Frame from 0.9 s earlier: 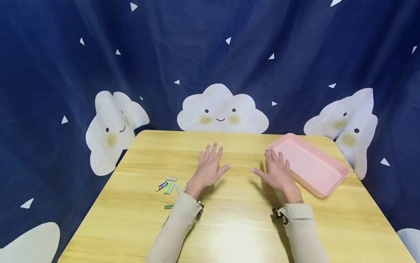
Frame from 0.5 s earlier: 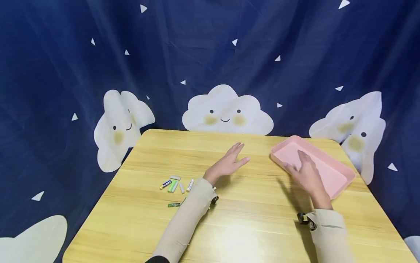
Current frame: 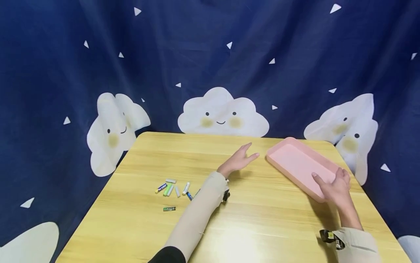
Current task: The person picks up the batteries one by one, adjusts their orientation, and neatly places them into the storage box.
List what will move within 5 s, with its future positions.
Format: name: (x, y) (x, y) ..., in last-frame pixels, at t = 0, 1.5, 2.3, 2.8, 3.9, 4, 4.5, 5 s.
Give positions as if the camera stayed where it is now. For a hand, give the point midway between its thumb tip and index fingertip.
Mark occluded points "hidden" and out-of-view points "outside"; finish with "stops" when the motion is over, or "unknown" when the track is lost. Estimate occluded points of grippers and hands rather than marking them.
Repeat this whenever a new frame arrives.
pink storage tray: (306, 169) (306, 170) (306, 172) (302, 171) (277, 164) (274, 163) (262, 161) (251, 161)
left hand: (254, 148) (272, 156) (276, 162) (275, 165) (252, 162) (250, 162) (237, 163) (226, 163)

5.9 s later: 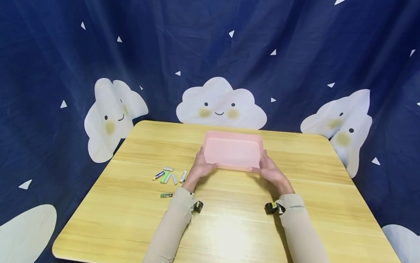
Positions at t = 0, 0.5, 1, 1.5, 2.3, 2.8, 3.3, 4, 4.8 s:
left hand: (209, 155) (204, 157) (203, 157) (202, 157) (202, 157) (202, 157) (197, 156) (181, 168) (183, 179)

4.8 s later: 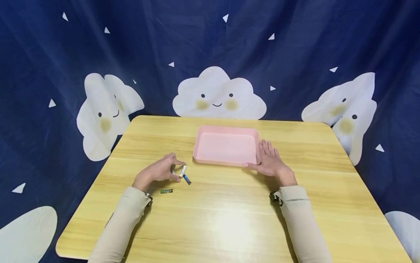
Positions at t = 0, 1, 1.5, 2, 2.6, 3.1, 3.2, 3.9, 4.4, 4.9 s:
white battery: (183, 171) (183, 171) (182, 171) (182, 165) (187, 154) (187, 146) (188, 145) (194, 137) (197, 137) (199, 139)
left hand: (181, 174) (182, 174) (182, 173) (182, 168) (185, 156) (187, 147) (187, 146) (193, 138) (196, 138) (198, 140)

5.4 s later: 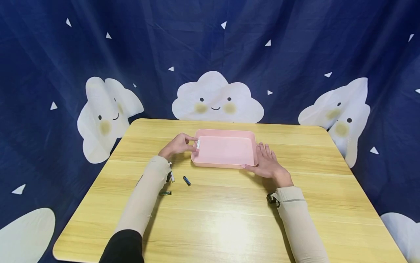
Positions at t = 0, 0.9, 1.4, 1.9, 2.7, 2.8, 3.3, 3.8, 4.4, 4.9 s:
left hand: (198, 145) (197, 147) (197, 148) (197, 149) (198, 142) (197, 141) (186, 144) (174, 149) (177, 161) (183, 176)

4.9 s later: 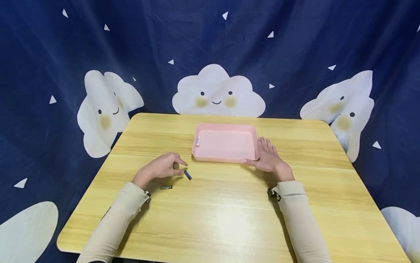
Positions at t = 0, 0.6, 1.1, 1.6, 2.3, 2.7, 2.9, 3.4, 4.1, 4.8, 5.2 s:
blue and black battery: (188, 175) (188, 174) (188, 175) (184, 174) (183, 171) (186, 166) (187, 163) (190, 155) (194, 147) (197, 139) (200, 137)
left hand: (184, 171) (183, 180) (187, 178) (185, 178) (183, 175) (187, 169) (188, 165) (190, 157) (193, 148) (196, 140) (199, 138)

